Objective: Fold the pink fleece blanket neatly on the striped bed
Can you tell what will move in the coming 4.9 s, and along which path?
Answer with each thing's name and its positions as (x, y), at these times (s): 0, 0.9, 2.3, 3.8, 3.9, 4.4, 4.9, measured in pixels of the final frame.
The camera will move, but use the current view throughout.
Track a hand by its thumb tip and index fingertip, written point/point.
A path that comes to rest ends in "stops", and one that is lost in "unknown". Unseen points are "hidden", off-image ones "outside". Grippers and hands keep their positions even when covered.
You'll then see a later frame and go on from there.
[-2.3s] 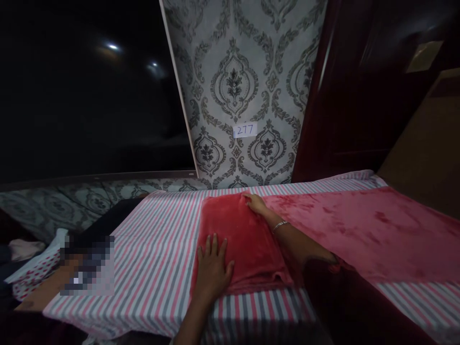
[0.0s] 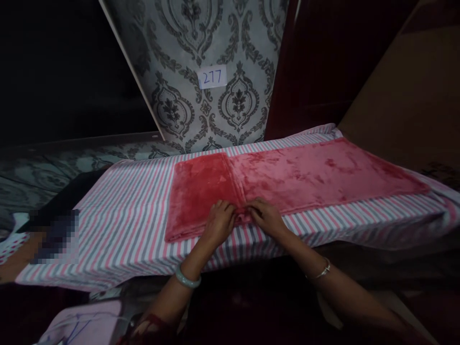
left hand: (236, 214)/(239, 212) (227, 204)/(228, 203) (237, 212)/(244, 207) (201, 216)/(196, 201) (201, 216)/(197, 202) (229, 173)/(234, 169) (229, 175)/(236, 172)
right hand: (250, 208)/(241, 206) (252, 219)/(237, 201) (247, 201)/(244, 202) (232, 208)/(228, 194) (235, 210)/(230, 195) (239, 217)/(232, 202) (245, 211)/(232, 206)

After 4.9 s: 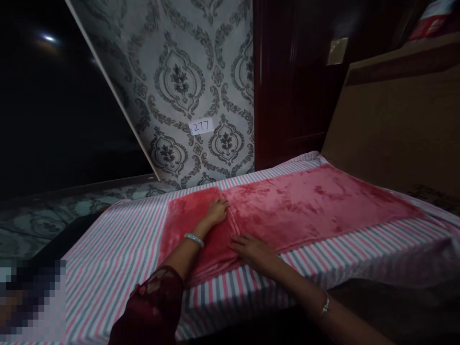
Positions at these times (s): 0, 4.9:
pink fleece blanket: (243, 217) (219, 227)
right hand: (240, 253)/(226, 247) (347, 200)/(351, 203)

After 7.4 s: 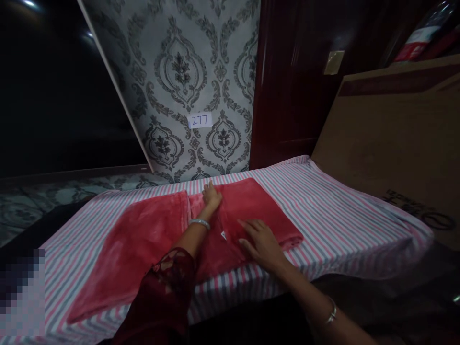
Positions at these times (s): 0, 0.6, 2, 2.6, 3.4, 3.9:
left hand: (221, 192)/(213, 180) (240, 205)/(231, 194) (179, 264)/(186, 258) (175, 259)/(174, 264) (169, 267)/(172, 268) (174, 274)/(182, 264)
right hand: (239, 238)/(236, 222) (236, 252)/(231, 233) (239, 245)/(236, 230) (230, 266)/(221, 256) (191, 283)/(178, 281) (193, 276)/(186, 272)

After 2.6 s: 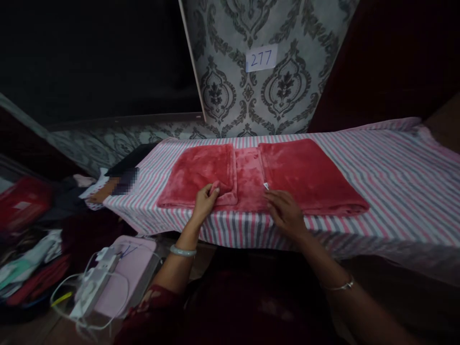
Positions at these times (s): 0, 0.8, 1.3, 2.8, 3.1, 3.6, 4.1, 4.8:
left hand: (219, 188)/(218, 192) (215, 191)/(217, 194) (219, 197)/(225, 192) (216, 198)/(217, 193) (215, 196)/(215, 196) (214, 204)/(217, 198) (217, 203)/(223, 199) (225, 204)/(227, 193)
right hand: (268, 203)/(260, 195) (231, 208)/(220, 203) (232, 204)/(226, 201) (235, 191)/(227, 189) (236, 195)/(228, 191) (237, 202)/(230, 201) (239, 200)/(230, 195) (240, 179)/(236, 177)

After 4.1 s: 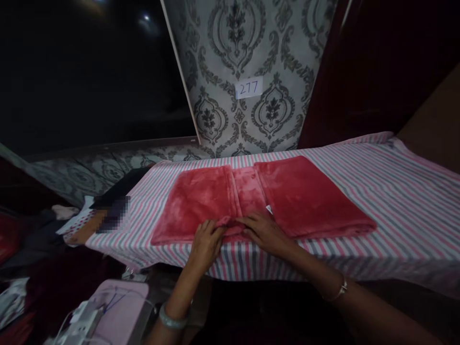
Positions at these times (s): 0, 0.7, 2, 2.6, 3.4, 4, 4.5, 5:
left hand: (221, 233)/(227, 227) (229, 234)/(231, 221) (236, 241)/(237, 228) (164, 213)/(163, 210) (171, 216)/(166, 210) (169, 224)/(163, 212) (169, 236)/(169, 220) (224, 236)/(229, 216)
right hand: (245, 228)/(235, 223) (242, 202)/(238, 200) (248, 226)/(239, 224) (231, 194)/(225, 185) (231, 199)/(229, 187) (234, 220)/(231, 202) (240, 220)/(232, 205) (235, 216)/(229, 204)

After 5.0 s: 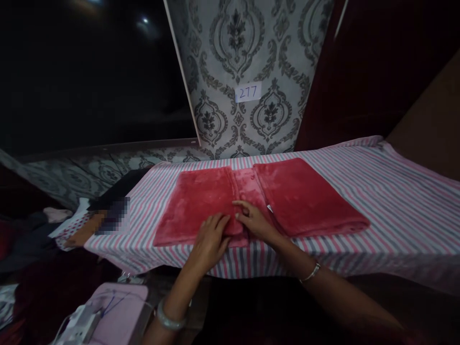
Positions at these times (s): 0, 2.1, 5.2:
left hand: (226, 236)/(231, 216) (226, 242)/(234, 230) (180, 208)/(174, 202)
right hand: (236, 216)/(230, 204) (231, 168)/(227, 168) (238, 217)/(233, 197)

